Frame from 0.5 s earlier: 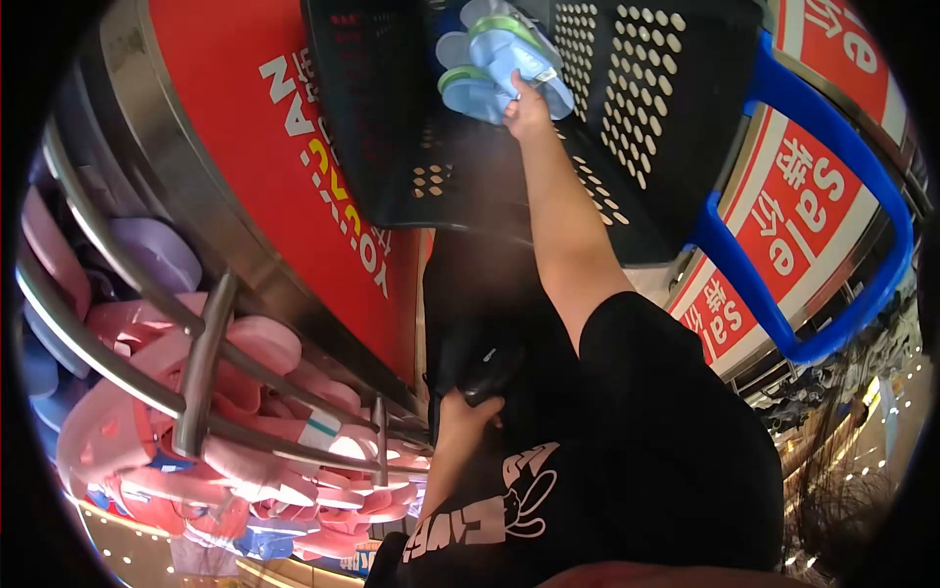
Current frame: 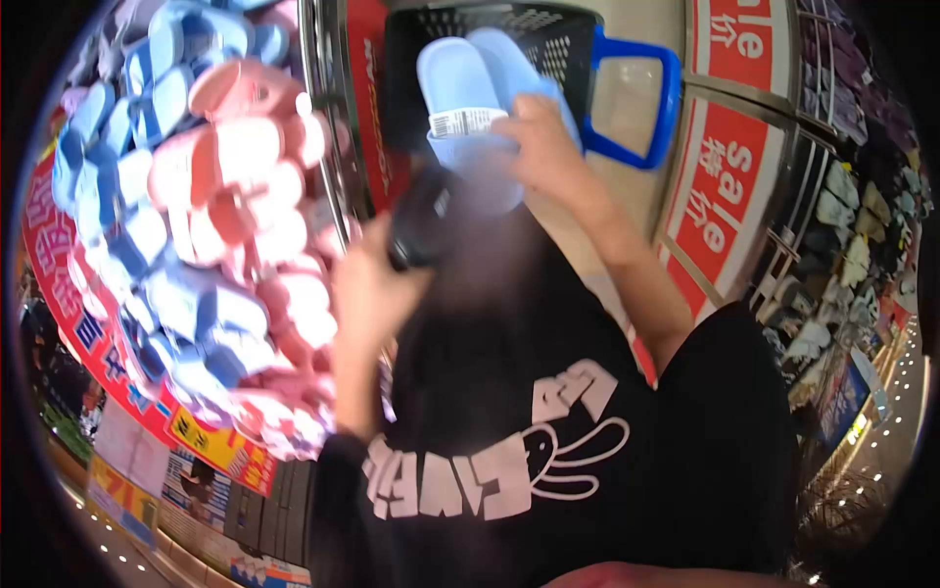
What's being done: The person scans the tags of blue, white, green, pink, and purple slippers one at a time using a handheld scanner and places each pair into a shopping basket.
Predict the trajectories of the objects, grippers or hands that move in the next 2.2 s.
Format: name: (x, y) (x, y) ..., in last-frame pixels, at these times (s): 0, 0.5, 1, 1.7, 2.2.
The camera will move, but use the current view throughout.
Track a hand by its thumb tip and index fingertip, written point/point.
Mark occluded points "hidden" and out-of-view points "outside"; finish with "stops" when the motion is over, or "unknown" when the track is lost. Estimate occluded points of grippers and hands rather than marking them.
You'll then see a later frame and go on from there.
pair of light blue slippers: (488, 118) (610, 227) (613, 250) (204, 369) (152, 339)
black handheld barcode scanner: (421, 218) (474, 373) (502, 417) (404, 400) (337, 395)
left hand: (424, 258)/(407, 216) (457, 390)/(454, 368) (505, 439)/(499, 408) (416, 430)/(393, 408) (348, 421)/(337, 406)
right hand: (490, 146)/(499, 131) (601, 284)/(609, 270) (604, 303)/(616, 290) (193, 357)/(196, 338) (147, 330)/(138, 318)

